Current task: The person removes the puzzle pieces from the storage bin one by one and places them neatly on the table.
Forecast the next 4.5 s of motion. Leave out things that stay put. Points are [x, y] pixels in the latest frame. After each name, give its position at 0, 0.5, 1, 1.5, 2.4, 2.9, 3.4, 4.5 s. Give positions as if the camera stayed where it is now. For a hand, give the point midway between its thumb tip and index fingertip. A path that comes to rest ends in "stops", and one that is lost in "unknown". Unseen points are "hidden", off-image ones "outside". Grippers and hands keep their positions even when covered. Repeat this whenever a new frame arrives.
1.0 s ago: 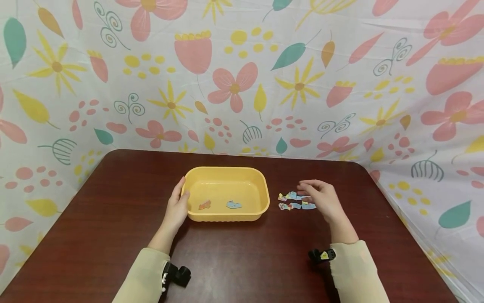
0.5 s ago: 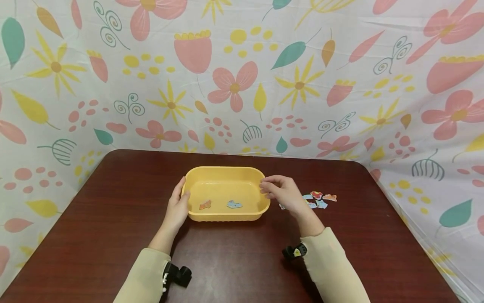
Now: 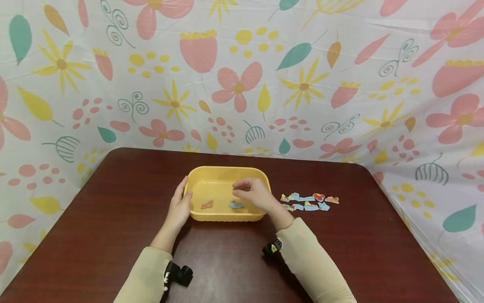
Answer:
light blue puzzle piece: [236, 205] [233, 204] [233, 204] [243, 191] [270, 193] [282, 190] [293, 193] [331, 198]
right hand: [241, 190] [239, 206] [240, 203] [250, 187] [282, 190] [297, 189] [308, 190] [345, 194]

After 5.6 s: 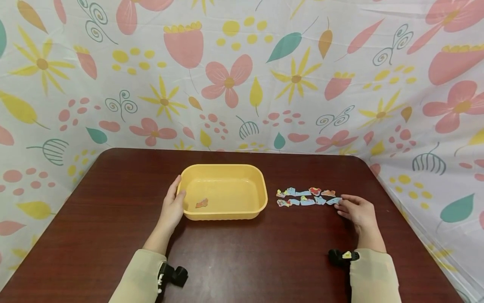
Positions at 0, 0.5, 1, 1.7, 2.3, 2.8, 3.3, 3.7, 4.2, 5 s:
right hand: [349, 198] [349, 198] [349, 199] [354, 195] [331, 186] [298, 179] [270, 176] [249, 178] [227, 184] [212, 195]

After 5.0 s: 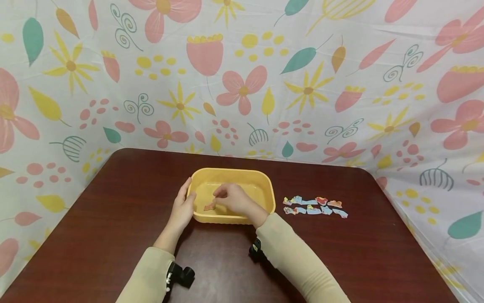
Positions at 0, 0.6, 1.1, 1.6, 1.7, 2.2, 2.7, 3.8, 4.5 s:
orange puzzle piece: [209, 206] [209, 207] [207, 205] [209, 202] [210, 200] [221, 198] [239, 195] [291, 200] [291, 212]
right hand: [221, 198] [221, 207] [219, 207] [218, 203] [219, 201] [231, 198] [249, 194] [304, 199] [304, 211]

